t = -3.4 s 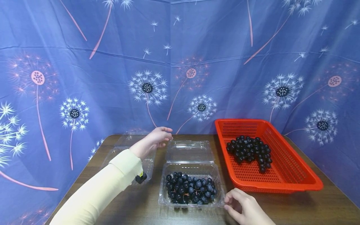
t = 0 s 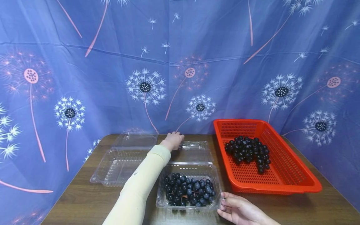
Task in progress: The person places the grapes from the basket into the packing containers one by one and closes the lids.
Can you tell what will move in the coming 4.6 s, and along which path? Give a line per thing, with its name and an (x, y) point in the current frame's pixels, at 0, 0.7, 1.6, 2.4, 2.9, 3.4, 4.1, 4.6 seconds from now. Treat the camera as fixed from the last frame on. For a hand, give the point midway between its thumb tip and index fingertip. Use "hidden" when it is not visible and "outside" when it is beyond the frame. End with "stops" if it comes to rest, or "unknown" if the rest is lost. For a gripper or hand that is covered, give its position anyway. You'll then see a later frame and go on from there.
clear plastic clamshell container with grapes: (188, 178) (188, 177) (188, 175) (188, 174) (188, 173) (188, 173) stops
left hand: (182, 143) (184, 140) (185, 129) (183, 127) (183, 127) (183, 125) (182, 127) (182, 129)

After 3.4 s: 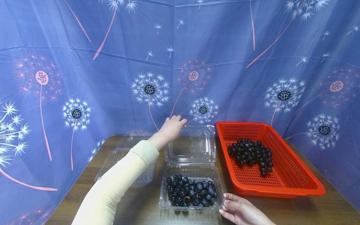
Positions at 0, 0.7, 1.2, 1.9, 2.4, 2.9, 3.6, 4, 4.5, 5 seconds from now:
clear plastic clamshell container with grapes: (191, 174) (191, 173) (190, 171) (190, 174) (190, 176) (190, 179) (192, 180) stops
left hand: (186, 127) (186, 128) (185, 130) (186, 138) (186, 146) (185, 159) (186, 177) (186, 187) (186, 196) (186, 203)
right hand: (229, 201) (229, 200) (226, 198) (226, 199) (226, 198) (227, 200) (227, 197) (228, 194) (230, 193) (228, 198)

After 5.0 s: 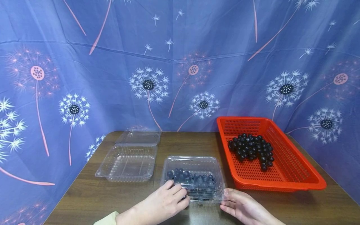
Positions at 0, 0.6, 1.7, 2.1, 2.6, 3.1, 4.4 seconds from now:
left hand: (188, 202) (187, 204) (168, 195) (164, 194) (163, 193) (164, 193) (167, 196)

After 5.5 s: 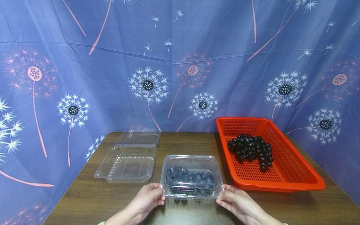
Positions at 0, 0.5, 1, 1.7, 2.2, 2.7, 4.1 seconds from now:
clear plastic clamshell container with grapes: (191, 178) (190, 173) (190, 168) (190, 163) (190, 159) (189, 154) (189, 147)
left hand: (167, 193) (167, 188) (168, 181) (171, 176) (171, 171) (171, 164) (174, 155)
right hand: (226, 194) (224, 187) (222, 182) (222, 175) (220, 171) (217, 166) (215, 157)

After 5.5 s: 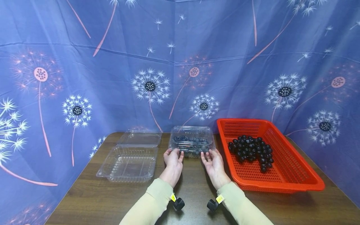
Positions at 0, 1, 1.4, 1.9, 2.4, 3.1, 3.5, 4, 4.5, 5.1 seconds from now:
left hand: (179, 150) (179, 150) (180, 152) (181, 153) (179, 156) (165, 156) (154, 155) (139, 151) (123, 149) (107, 152)
right hand: (216, 151) (217, 151) (213, 153) (206, 154) (199, 154) (190, 150) (182, 150) (173, 153) (167, 158) (163, 160)

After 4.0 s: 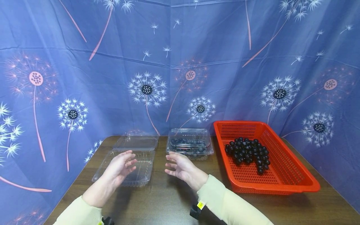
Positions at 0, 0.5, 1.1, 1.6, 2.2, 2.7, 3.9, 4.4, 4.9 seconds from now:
left hand: (135, 155) (119, 152) (103, 155) (100, 159) (107, 163) (109, 164) (106, 166) stops
right hand: (170, 156) (164, 161) (160, 163) (156, 165) (154, 165) (154, 167) (155, 167) (155, 166) (156, 164)

